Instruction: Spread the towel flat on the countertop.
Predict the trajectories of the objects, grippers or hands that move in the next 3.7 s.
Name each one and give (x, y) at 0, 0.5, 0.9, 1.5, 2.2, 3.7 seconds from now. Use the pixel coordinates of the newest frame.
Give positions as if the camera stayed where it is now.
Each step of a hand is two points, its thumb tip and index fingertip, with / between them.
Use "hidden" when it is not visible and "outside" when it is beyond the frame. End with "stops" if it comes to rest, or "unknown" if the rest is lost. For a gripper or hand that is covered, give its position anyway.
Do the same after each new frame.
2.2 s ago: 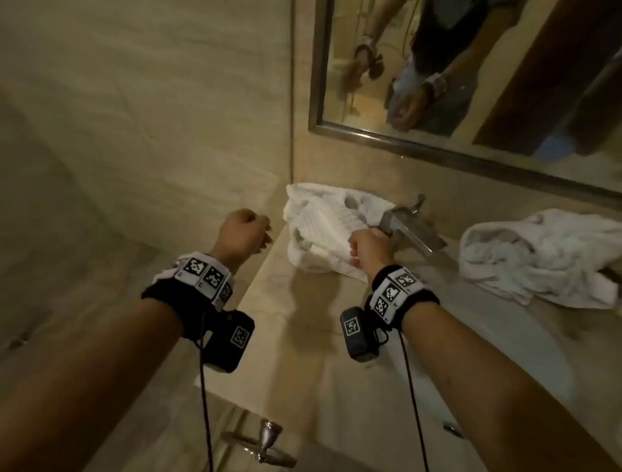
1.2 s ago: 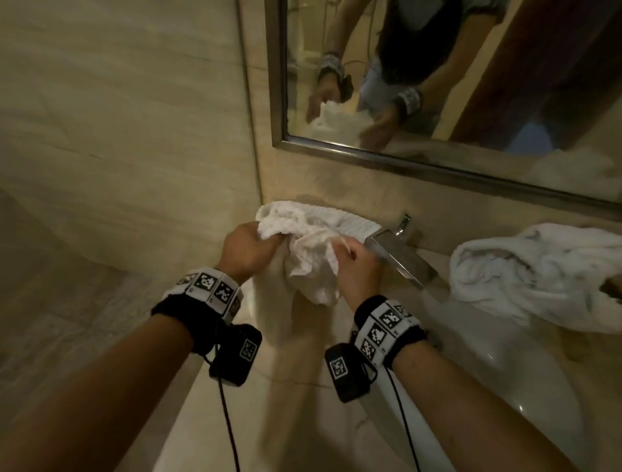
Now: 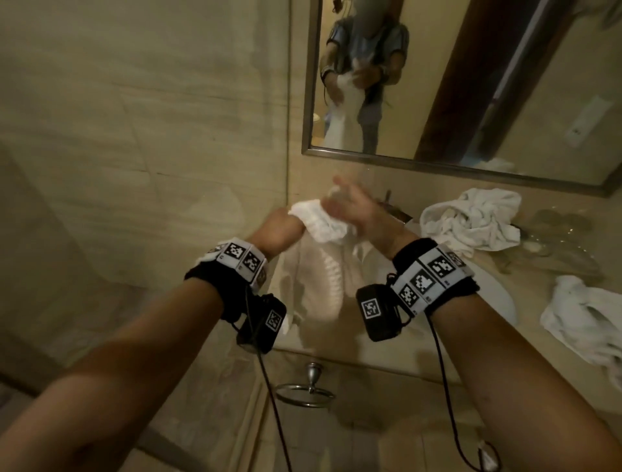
white textured towel: (319, 272) (332, 363) (341, 354) (306, 325) (316, 289) (319, 257)
left hand: (309, 218)/(313, 223) (360, 276)/(360, 286) (355, 250)/(352, 278) (297, 243)/(276, 253) (296, 208)/(283, 209) (306, 199)/(304, 202)
right hand: (317, 193)/(329, 179) (360, 303)/(337, 305) (378, 269)/(331, 260) (333, 284)/(333, 291) (346, 215)/(351, 212) (345, 221)/(358, 195)

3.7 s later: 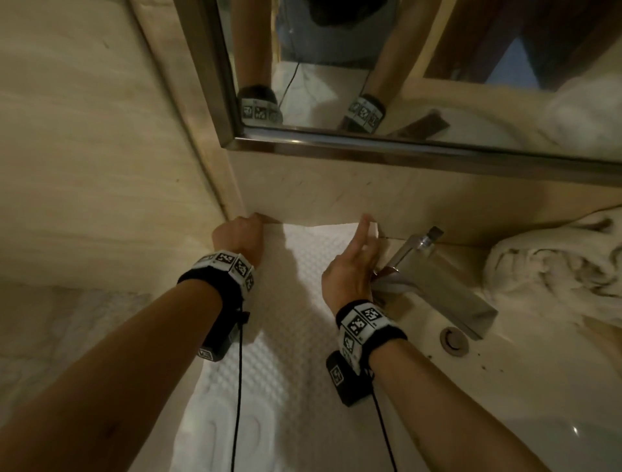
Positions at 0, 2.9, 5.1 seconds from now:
white textured towel: (292, 365) (294, 423) (290, 359)
left hand: (258, 223)/(257, 219) (317, 227)/(302, 230) (249, 229)/(256, 217)
right hand: (339, 267)/(365, 216) (301, 258)/(304, 254) (344, 257)/(356, 256)

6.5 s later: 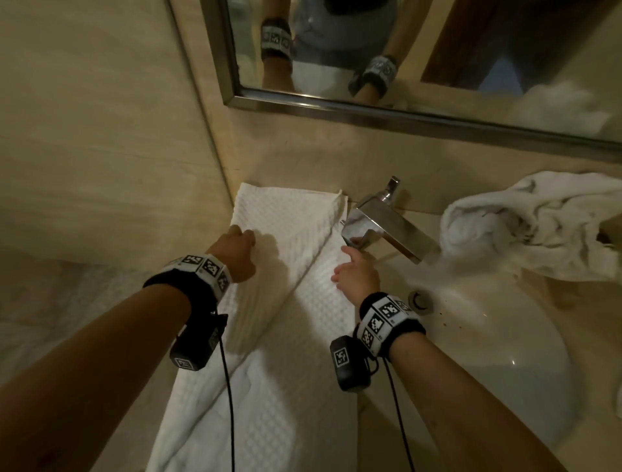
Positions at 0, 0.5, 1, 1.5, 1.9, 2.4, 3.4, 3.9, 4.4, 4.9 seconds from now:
white textured towel: (282, 331) (269, 331) (264, 347) (246, 368) (253, 368) (239, 416) (269, 415) (263, 420) (261, 423) (260, 428)
left hand: (250, 265)/(251, 240) (203, 317)/(213, 274) (217, 319)/(203, 287) (162, 428)/(146, 426) (162, 434)/(167, 385) outside outside outside outside outside
right hand: (342, 273)/(342, 251) (297, 280)/(288, 265) (235, 320)/(239, 284) (253, 303)/(259, 286) (233, 360)/(254, 317) (196, 463)/(205, 394) (323, 468)/(324, 438) outside outside/(333, 468) outside

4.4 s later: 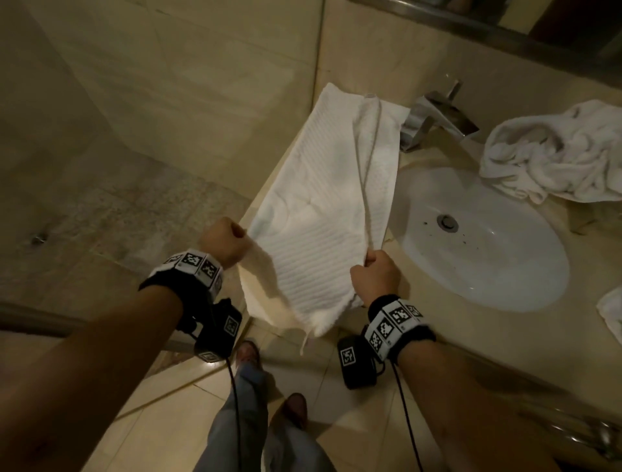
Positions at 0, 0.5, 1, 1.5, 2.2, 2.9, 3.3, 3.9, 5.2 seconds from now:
white textured towel: (321, 206) (320, 207) (314, 218) (316, 216) (315, 217) (311, 214) (307, 214) (322, 199) (337, 173)
left hand: (251, 242)/(243, 236) (260, 252)/(247, 259) (236, 275)/(246, 280) (247, 268)/(240, 269) (252, 258)/(247, 260) (248, 240)/(234, 244) (237, 236)/(227, 252) (292, 163)/(279, 165) (323, 90)/(316, 86)
right hand: (357, 268)/(359, 259) (353, 282)/(356, 278) (333, 302)/(341, 307) (342, 309)/(347, 313) (351, 316)/(353, 321) (348, 311)/(348, 314) (329, 285)/(341, 299) (378, 200)/(378, 211) (397, 105)/(402, 100)

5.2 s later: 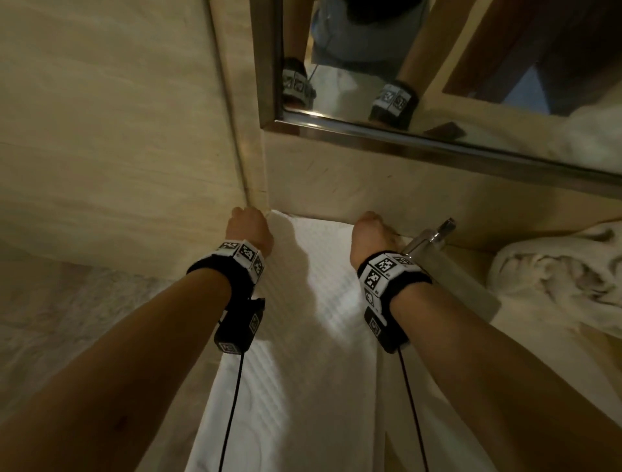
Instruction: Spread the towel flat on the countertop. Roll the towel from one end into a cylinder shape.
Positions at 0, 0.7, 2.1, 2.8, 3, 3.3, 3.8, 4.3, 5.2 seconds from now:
white textured towel: (306, 355) (306, 353) (312, 392) (306, 421) (303, 455) outside outside outside outside
left hand: (261, 228)/(251, 219) (267, 219)/(260, 210) (356, 331)/(348, 294) (279, 400)/(269, 354) (253, 461)/(237, 406) outside outside outside outside
right hand: (367, 236)/(371, 223) (375, 230)/(373, 237) (389, 338)/(393, 334) outside/(352, 454) outside outside outside outside outside

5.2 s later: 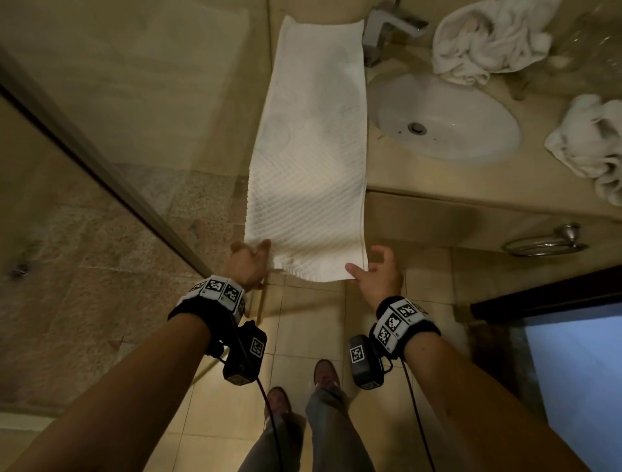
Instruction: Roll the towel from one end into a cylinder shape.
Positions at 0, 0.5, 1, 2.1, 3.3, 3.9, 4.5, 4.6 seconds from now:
white textured towel: (311, 151) (312, 148) (308, 148) (310, 138) (312, 123) (317, 112) (322, 106) (323, 106)
left hand: (268, 236)/(248, 249) (262, 229)/(261, 264) (258, 234)/(257, 262) (258, 230)/(249, 226) (264, 196)/(256, 205) (259, 201)/(265, 185) (268, 150)/(251, 159) (272, 151)/(261, 154)
right hand: (349, 266)/(367, 251) (351, 261)/(361, 259) (363, 256)/(367, 260) (350, 234)/(354, 239) (349, 202)/(358, 209) (357, 205)/(353, 192) (361, 163)/(373, 162) (363, 162)/(366, 162)

